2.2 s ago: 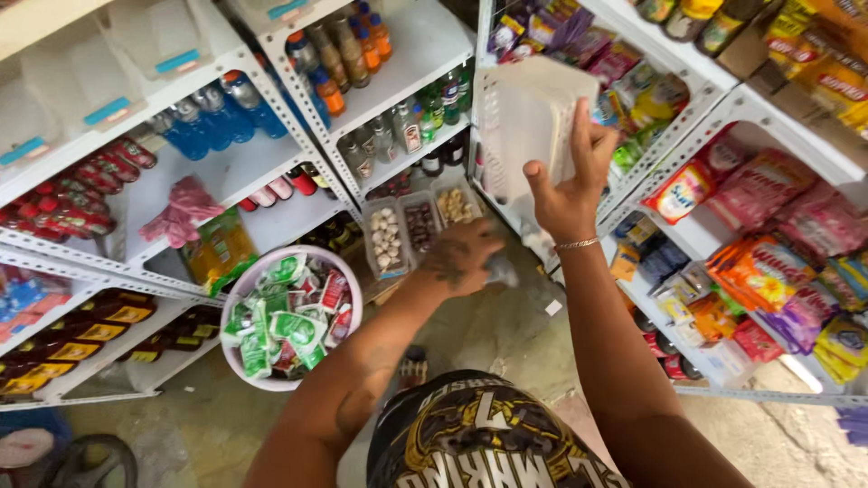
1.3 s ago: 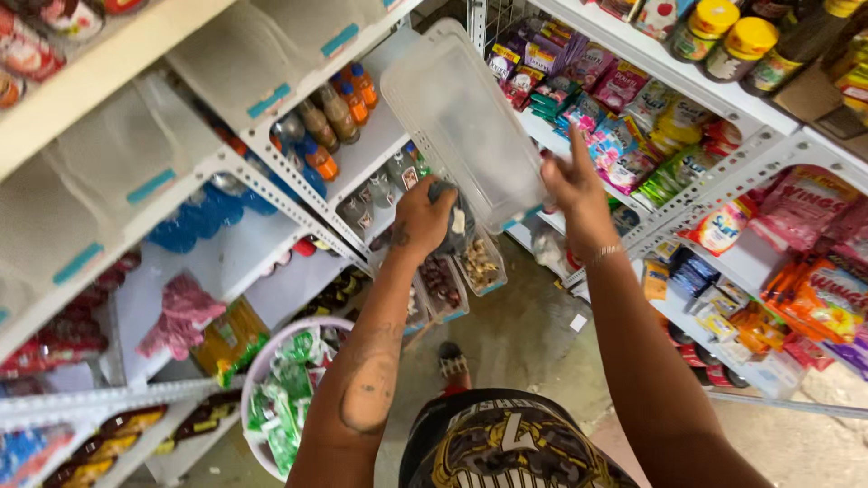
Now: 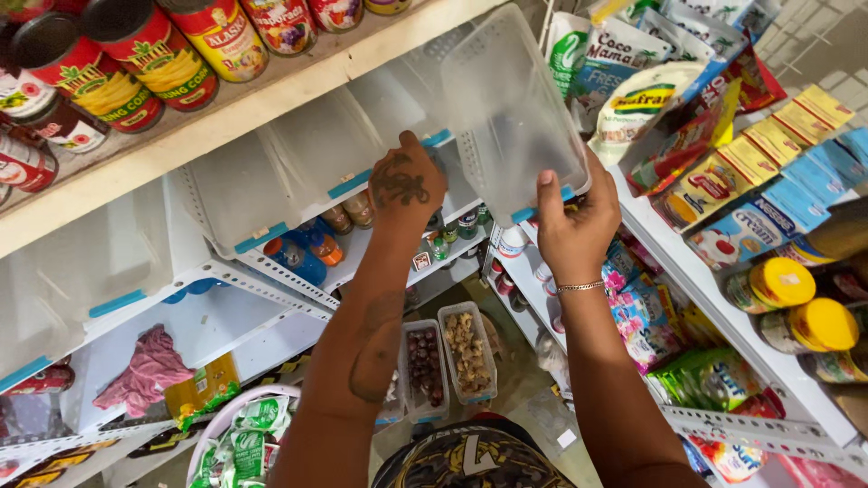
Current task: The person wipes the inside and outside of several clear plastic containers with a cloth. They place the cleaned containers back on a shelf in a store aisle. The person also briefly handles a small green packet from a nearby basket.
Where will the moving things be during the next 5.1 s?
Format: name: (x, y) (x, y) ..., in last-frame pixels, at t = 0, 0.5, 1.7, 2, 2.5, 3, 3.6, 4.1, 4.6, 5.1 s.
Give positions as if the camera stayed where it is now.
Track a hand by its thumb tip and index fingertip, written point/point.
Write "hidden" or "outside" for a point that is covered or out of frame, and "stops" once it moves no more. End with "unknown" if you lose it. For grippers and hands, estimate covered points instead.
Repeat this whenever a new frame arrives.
clear plastic container with blue clip: (513, 115) (498, 98) (458, 82) (455, 81) (464, 89) (464, 89) hidden hidden hidden hidden
gray cloth: hidden hidden hidden hidden (383, 214) (382, 294) (422, 444) outside outside outside
left hand: (428, 161)/(410, 152) (421, 177)/(402, 169) (418, 185)/(386, 161) (415, 202)/(377, 152) (384, 225)/(367, 207) (358, 273)/(359, 266) (411, 396)/(410, 381) outside/(408, 476) outside outside/(361, 483)
right hand: (547, 171)/(578, 142) (544, 120)/(537, 123) (475, 103)/(481, 119) (482, 101)/(480, 124) (434, 185)/(431, 202) (411, 269)/(412, 266) (498, 408)/(508, 410) outside outside outside

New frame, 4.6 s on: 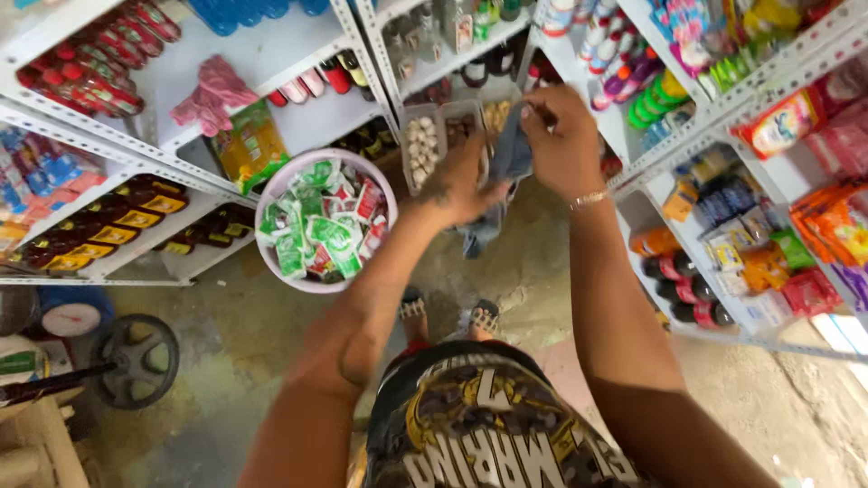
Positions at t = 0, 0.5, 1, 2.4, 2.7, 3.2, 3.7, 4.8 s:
gray cloth: (499, 169) (444, 150) (374, 132) (279, 36) stops
pink cloth: (213, 95) (213, 95) (213, 95) (261, 91) (274, 139) (308, 202) (263, 230) (357, 107)
green and white pouch: (331, 235) (331, 235) (331, 235) (331, 235) (331, 235) (331, 235) (336, 244) (432, 177)
left hand: (494, 174)/(488, 143) (430, 152)/(422, 116) (373, 124)/(346, 106) (242, 76)/(239, 65) (239, 140)/(237, 127) (284, 190)/(290, 185) (255, 216)/(263, 208) (385, 171)/(386, 152)
right hand: (522, 118)/(524, 108) (500, 155)/(505, 122) (382, 134)/(375, 105) (291, 77)/(281, 72) (328, 125)/(330, 114) (333, 203)/(332, 190) (350, 243)/(354, 241) (474, 169)/(463, 163)

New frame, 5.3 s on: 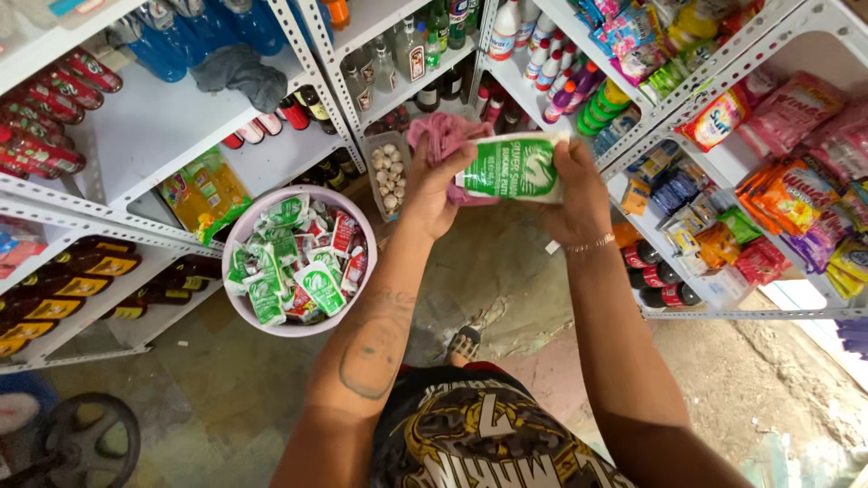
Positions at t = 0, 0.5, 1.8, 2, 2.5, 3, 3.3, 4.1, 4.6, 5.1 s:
pink cloth: (445, 149) (555, 191) outside outside outside outside outside outside outside outside
green and white pouch: (515, 168) (555, 129) outside outside outside outside outside outside outside outside
left hand: (456, 142)/(456, 123) (539, 190)/(549, 145) outside outside outside outside outside outside outside outside
right hand: (560, 138)/(544, 139) (573, 122)/(533, 121) outside outside outside outside outside outside outside outside

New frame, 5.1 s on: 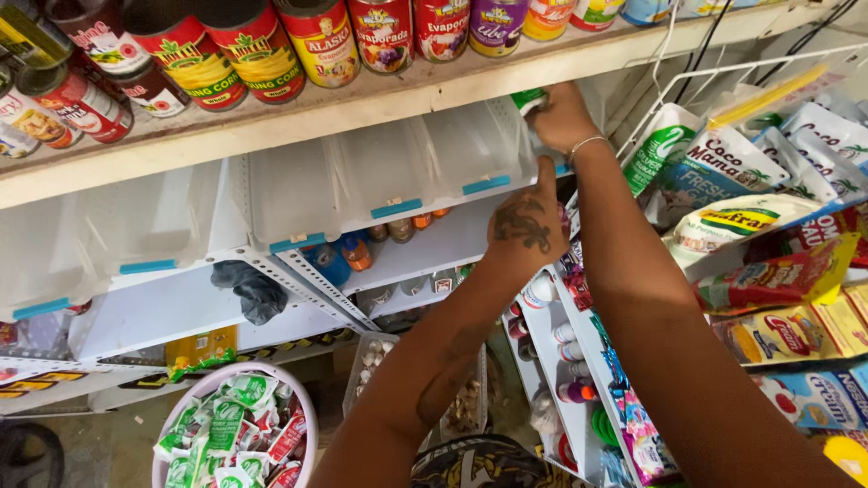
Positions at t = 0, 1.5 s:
pink cloth: (562, 221) (545, 210)
green and white pouch: (529, 103) (505, 98)
right hand: (520, 119)/(515, 82) (521, 125)/(501, 97)

